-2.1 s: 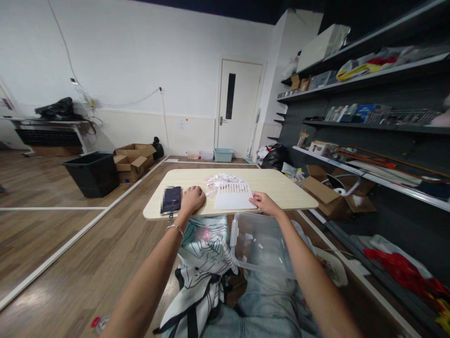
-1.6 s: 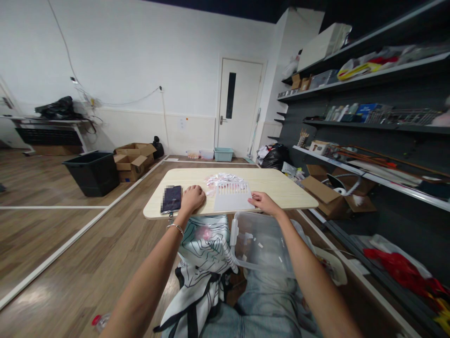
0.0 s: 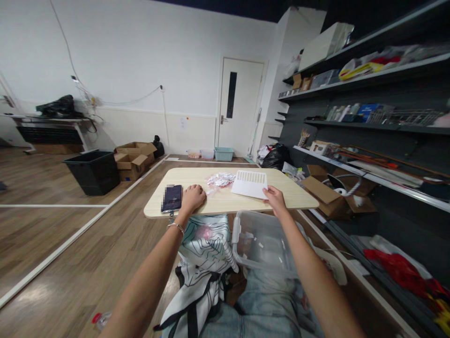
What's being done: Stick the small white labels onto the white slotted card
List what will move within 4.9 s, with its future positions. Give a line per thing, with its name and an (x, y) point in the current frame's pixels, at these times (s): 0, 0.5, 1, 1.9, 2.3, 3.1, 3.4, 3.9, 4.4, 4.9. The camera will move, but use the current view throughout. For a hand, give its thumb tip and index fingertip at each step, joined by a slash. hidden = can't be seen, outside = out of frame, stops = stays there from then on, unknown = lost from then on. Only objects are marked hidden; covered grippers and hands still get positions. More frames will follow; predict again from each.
white slotted card: (250, 184) (255, 183) (260, 182) (250, 187) (246, 185) (242, 186) (243, 186) (239, 190) (241, 202) (246, 196)
right hand: (260, 188)/(262, 189) (266, 185)/(266, 185) (270, 185)/(269, 185) (261, 191)/(262, 192) (257, 190)/(258, 190) (254, 192)/(255, 188) (254, 193)/(255, 188) (250, 193)/(251, 190) (248, 200)/(249, 199) (255, 198)/(259, 199)

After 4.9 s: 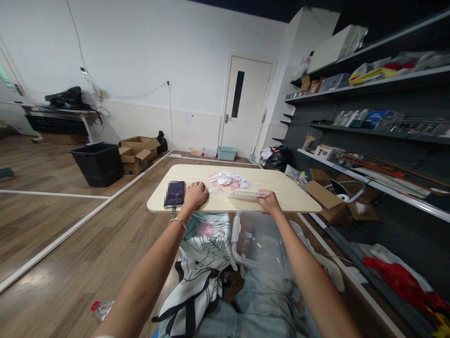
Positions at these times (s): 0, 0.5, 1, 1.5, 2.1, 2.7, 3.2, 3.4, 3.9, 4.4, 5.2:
white slotted card: (248, 196) (246, 196) (241, 199) (238, 197) (241, 198) (241, 199) (240, 200) (240, 200) (239, 189) (242, 183) (241, 185)
right hand: (258, 199)/(261, 201) (256, 199)/(253, 201) (252, 198)/(243, 196) (250, 195)/(242, 195) (251, 196)/(245, 197) (251, 197)/(243, 198) (251, 201)/(242, 198) (251, 200)/(242, 198) (248, 192)/(247, 194) (244, 190)/(245, 189) (247, 192)/(247, 188)

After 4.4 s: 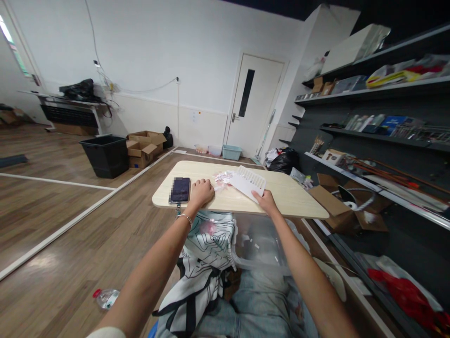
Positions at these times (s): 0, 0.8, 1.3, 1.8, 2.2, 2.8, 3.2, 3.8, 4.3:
white slotted card: (247, 183) (246, 185) (246, 189) (246, 191) (256, 193) (248, 187) (255, 188) (268, 190) (287, 185)
right hand: (249, 191)/(250, 189) (252, 193)/(252, 189) (255, 193)/(252, 190) (251, 191)/(251, 191) (262, 197)/(259, 195) (255, 194)/(251, 193) (260, 192)/(259, 194) (272, 200)/(269, 199) (286, 198)/(284, 191)

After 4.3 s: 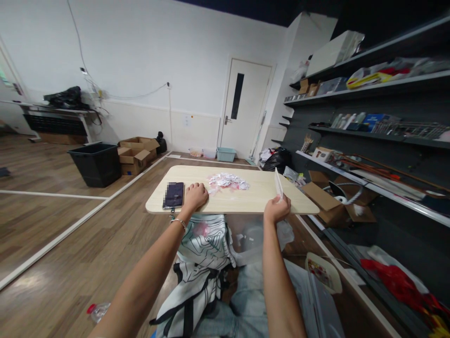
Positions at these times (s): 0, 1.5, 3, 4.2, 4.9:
white slotted card: (278, 184) (267, 214) (247, 185) (249, 193) (250, 195)
right hand: (278, 197)/(277, 190) (268, 232)/(265, 219) (253, 188)/(255, 184) (260, 196)/(259, 192) (262, 197)/(260, 195)

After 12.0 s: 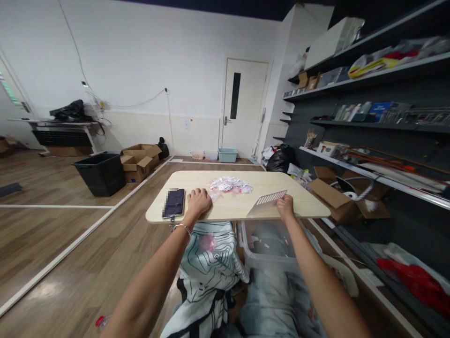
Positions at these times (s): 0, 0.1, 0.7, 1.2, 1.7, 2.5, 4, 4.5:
white slotted card: hidden hidden (266, 197) (266, 195) (263, 196) (261, 194) (256, 192) (251, 194)

